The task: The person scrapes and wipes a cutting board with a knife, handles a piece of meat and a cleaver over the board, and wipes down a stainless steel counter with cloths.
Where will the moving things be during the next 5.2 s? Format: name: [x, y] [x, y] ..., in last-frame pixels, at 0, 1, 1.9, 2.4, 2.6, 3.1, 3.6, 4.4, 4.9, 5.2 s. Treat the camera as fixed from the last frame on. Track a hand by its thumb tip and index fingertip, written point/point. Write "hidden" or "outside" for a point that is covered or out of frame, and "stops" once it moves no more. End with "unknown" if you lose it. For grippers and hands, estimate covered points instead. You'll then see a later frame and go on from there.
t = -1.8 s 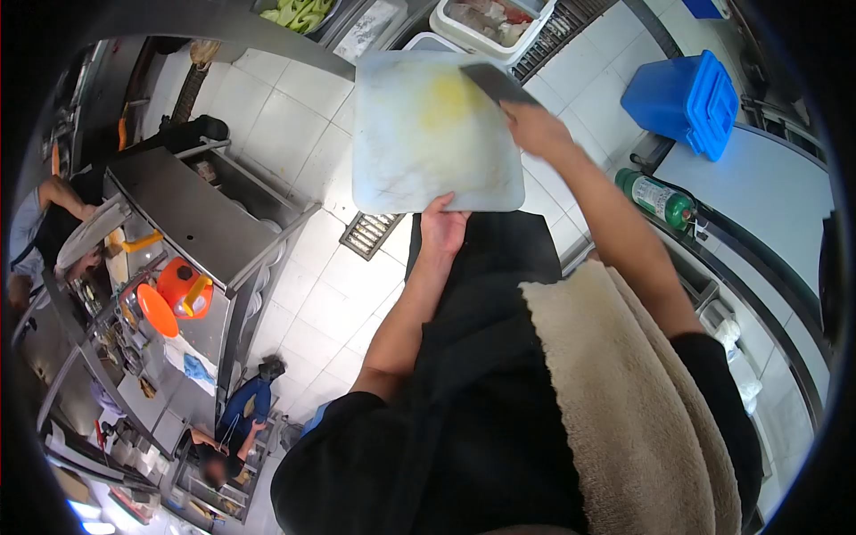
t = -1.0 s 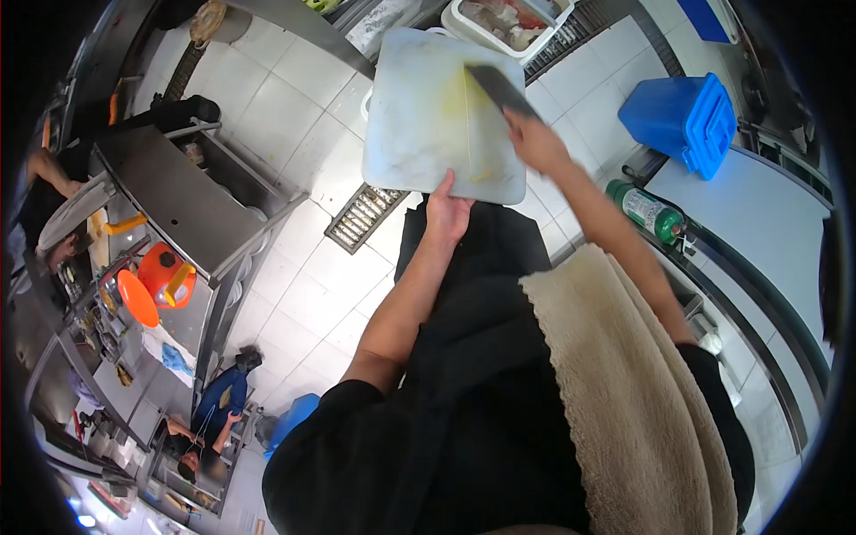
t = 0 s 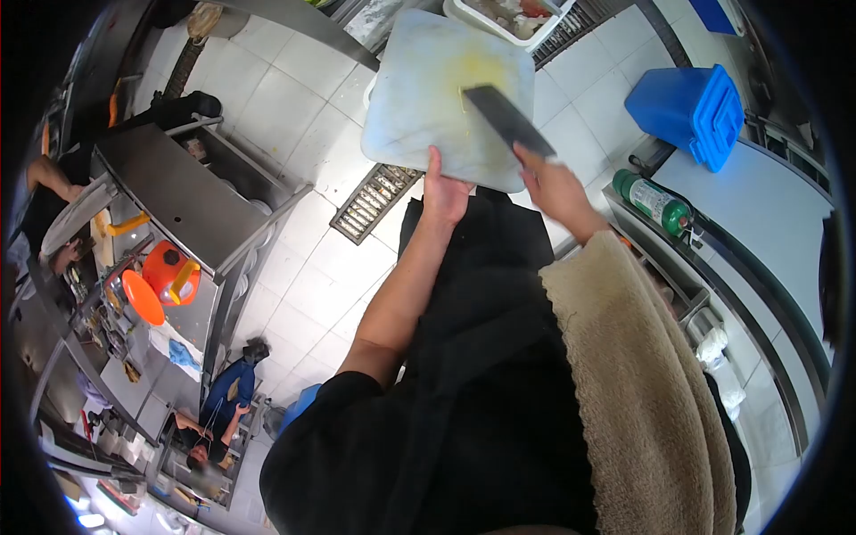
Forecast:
white plastic cutting board with yellow stain: [448, 102] [448, 125] [457, 95] [451, 85] [446, 91] [437, 93] [445, 89] stops
steel cleaver: [510, 123] [509, 39] [571, 92] [499, 158] [503, 97] [476, 23] outside stops
left hand: [431, 147]/[456, 136] [431, 186]/[423, 168] [418, 140]/[433, 136] [399, 124]/[419, 117] [390, 131]/[412, 122] [379, 131]/[401, 122] stops
right hand: [526, 175]/[518, 149] [513, 63]/[512, 57] [575, 110]/[574, 97] [528, 217]/[523, 191] [524, 162]/[523, 137] [512, 64]/[505, 44] [466, 7]/outside [513, 3]/outside [517, 9]/outside [526, 22]/[523, 1]

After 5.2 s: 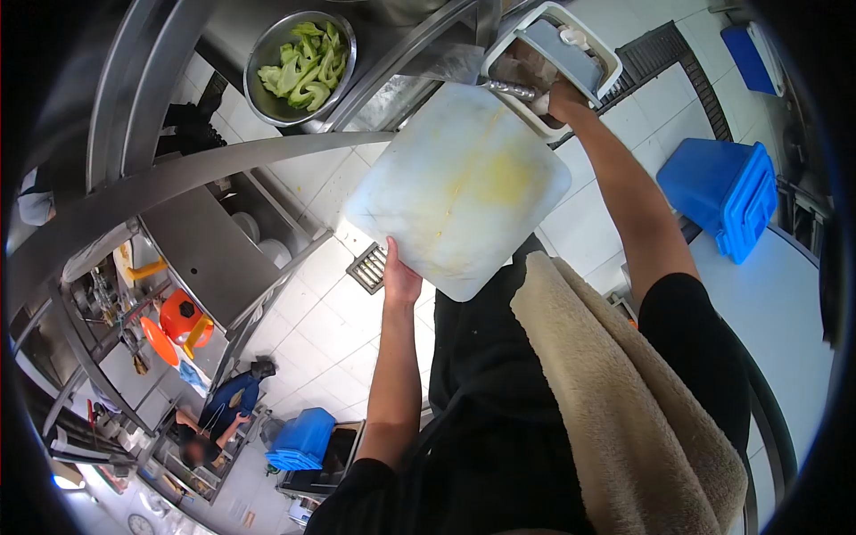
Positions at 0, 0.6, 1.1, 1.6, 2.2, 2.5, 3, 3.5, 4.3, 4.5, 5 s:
white plastic cutting board with yellow stain: [457, 190] [457, 192] [450, 195] [456, 193] [460, 191] [459, 193] [456, 193] [457, 194] [460, 202] [467, 209] [458, 220]
steel cleaver: [452, 64] [452, 64] [452, 64] [452, 64] [452, 64] [452, 64] [452, 64] [445, 61] [528, 312] [505, 344] [494, 270]
crumpled white paper tissue: [540, 103] [549, 102] [489, 103] [469, 137] [413, 229] [462, 196] [545, 74] hidden hidden hidden hidden
left hand: [388, 238]/[410, 224] [389, 238]/[411, 224] [390, 238]/[412, 224] [390, 239]/[410, 224] [390, 238]/[412, 223] [390, 238]/[412, 223] [390, 238]/[413, 224] [390, 239]/[411, 225] [427, 249]/[436, 238] [447, 268]/[458, 255] [426, 269]/[453, 253]
right hand: [557, 107]/[557, 78] [557, 119]/[564, 100] [495, 121]/[508, 101] [483, 147]/[480, 137] [432, 233]/[425, 224] [463, 193]/[460, 185] [549, 91]/[561, 76] [479, 93]/[461, 64] [527, 377]/[536, 347] [510, 407]/[513, 381] [494, 328]/[500, 297]

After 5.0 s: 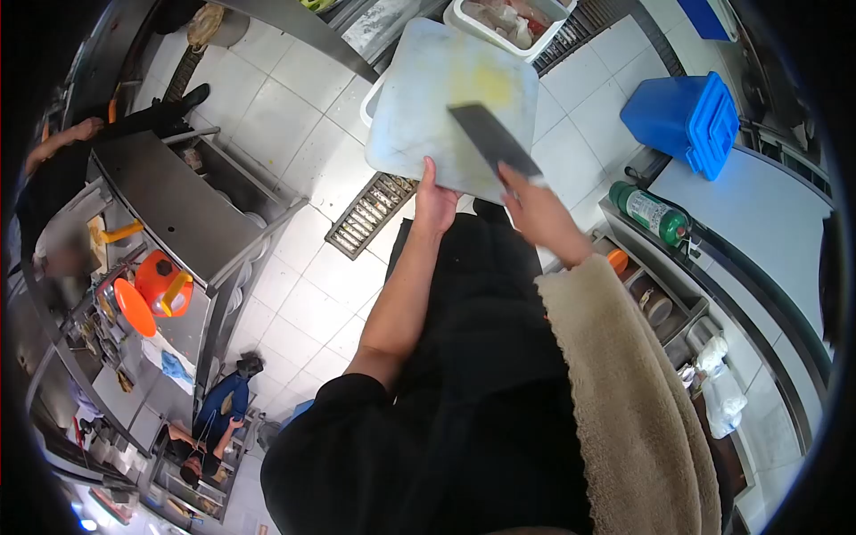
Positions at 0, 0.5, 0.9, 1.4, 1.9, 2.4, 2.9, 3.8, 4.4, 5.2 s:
white plastic cutting board with yellow stain: [452, 110] [452, 108] [448, 108] [457, 116] [466, 125] [469, 131] [452, 126] [459, 120] [450, 186] [342, 434]
steel cleaver: [495, 142] [519, 166] [473, 53] [496, 152] [539, 124] [530, 26] [528, 50] [593, 89] [596, 141] [300, 408]
left hand: [426, 157]/[448, 146] [423, 154]/[449, 144] [434, 157]/[439, 145] [447, 170]/[441, 149] [447, 183]/[442, 158] [436, 201]/[428, 172] [422, 190]/[416, 166] [428, 174]/[428, 162] [431, 217]/[432, 200] [356, 448]/[355, 437]
right hand: [506, 195]/[505, 167] [539, 224]/[535, 190] [487, 89]/[483, 77] [516, 212]/[514, 180] [555, 180]/[549, 150] [529, 57]/[527, 48] [528, 81]/[525, 73] [613, 111]/[599, 112] [617, 173]/[609, 151] [358, 401]/[334, 383]

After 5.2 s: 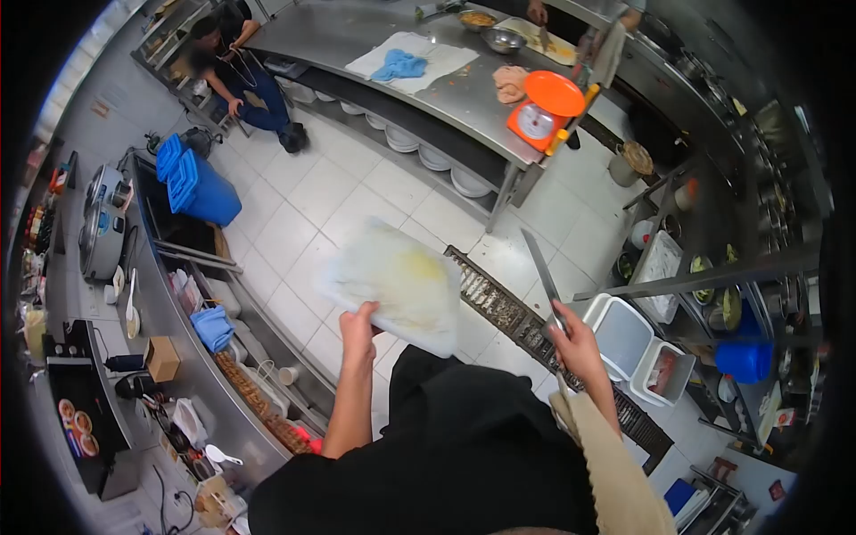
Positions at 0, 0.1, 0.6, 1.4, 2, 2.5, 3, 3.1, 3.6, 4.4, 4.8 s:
white plastic cutting board with yellow stain: [393, 284] [348, 272] [263, 173] [318, 34] [317, 30] [314, 37] [308, 43] stops
steel cleaver: [542, 269] [499, 232] [466, 104] [466, 78] [452, 69] stops
peach cleaning cloth: [510, 84] [510, 84] [510, 84] [510, 84] [510, 78] [449, 40] [286, 49] [288, 51] [360, 37] [311, 44] [361, 28]
left hand: [375, 303]/[376, 299] [331, 294]/[333, 289] [225, 207]/[230, 203] [280, 38]/[283, 40] [285, 31]/[292, 32] [283, 38]/[291, 41] [276, 47]/[286, 50] [277, 47]/[287, 51] [278, 54]/[287, 60] [285, 58]/[290, 61] [290, 53]/[294, 53]
right hand: [551, 329]/[554, 305] [511, 290]/[516, 265] [464, 136]/[474, 122] [471, 115]/[477, 100] [492, 69]/[503, 66] [435, 21]/[441, 20] [281, 45]/[282, 40] [288, 43]/[288, 39] [353, 31]/[359, 30] [306, 38]/[307, 39] [352, 23]/[359, 19]

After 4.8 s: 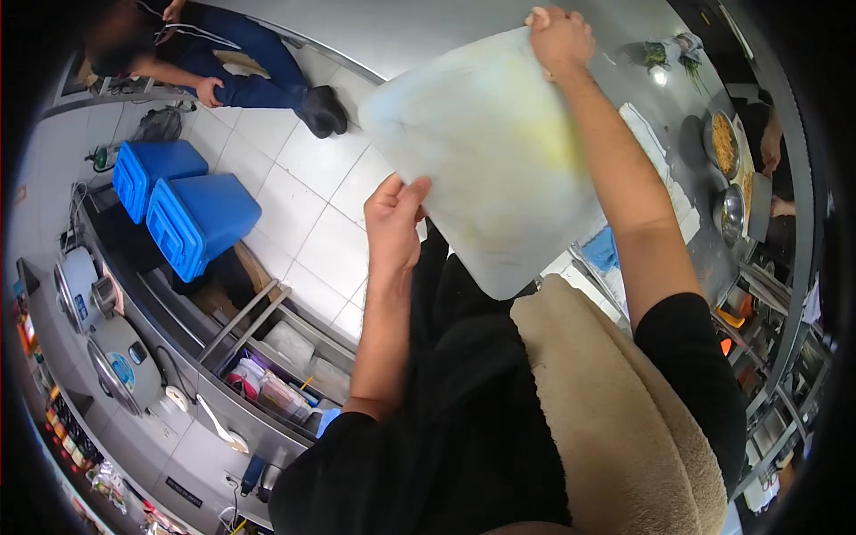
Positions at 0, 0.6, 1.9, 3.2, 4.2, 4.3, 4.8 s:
white plastic cutting board with yellow stain: [488, 154] [502, 165] [513, 156] [481, 154] [470, 162] [470, 162] [452, 146]
peach cleaning cloth: [538, 21] [391, 137] [479, 217] [523, 45] [424, 71] [413, 115] [595, 202]
left hand: [426, 179]/[429, 166] [447, 203]/[441, 153] [419, 169]/[437, 151] [408, 178]/[405, 161] [371, 181]/[386, 168] [372, 187]/[388, 170] [314, 200]/[327, 167]
right hand: [536, 20]/[551, 12] [401, 158]/[387, 149] [509, 228]/[498, 223] [526, 48]/[528, 45] [416, 85]/[430, 70] [420, 138]/[425, 119] [610, 223]/[610, 215]

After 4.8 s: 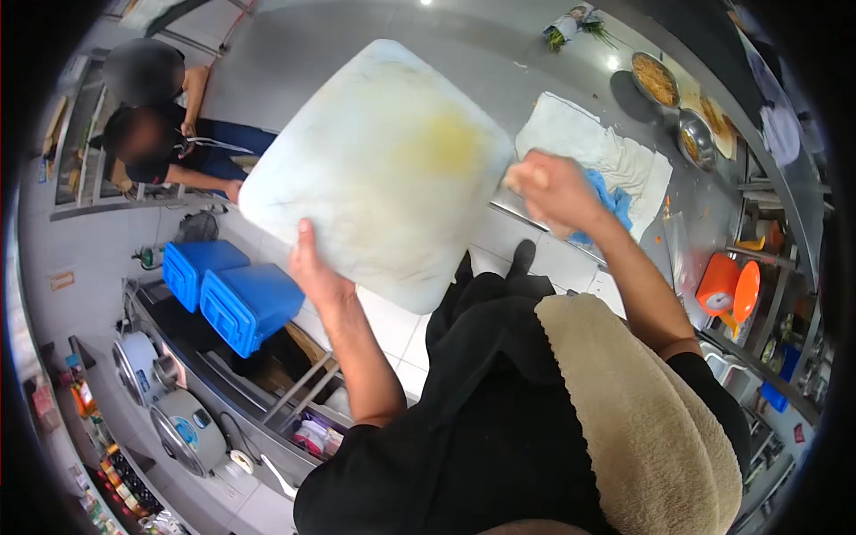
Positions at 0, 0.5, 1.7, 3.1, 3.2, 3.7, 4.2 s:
white plastic cutting board with yellow stain: [379, 174] [387, 181] [459, 127] [417, 123] stops
steel cleaver: [675, 246] [675, 246] [690, 258] [469, 147] [484, 102] [448, 207] [477, 58]
peach cleaning cloth: [523, 178] [708, 247] stops
left hand: [303, 222]/[313, 208] [252, 241]/[257, 214] [359, 164]/[354, 148] [399, 185]/[405, 179] [399, 186]/[404, 179] [402, 186]/[407, 180] [401, 182]/[411, 183]
right hand: [520, 181]/[523, 178] [713, 247]/[713, 253] [677, 312]/[693, 289] [452, 197]/[461, 166] [468, 137]/[479, 115] [431, 274]/[443, 238] [469, 88]/[481, 72]

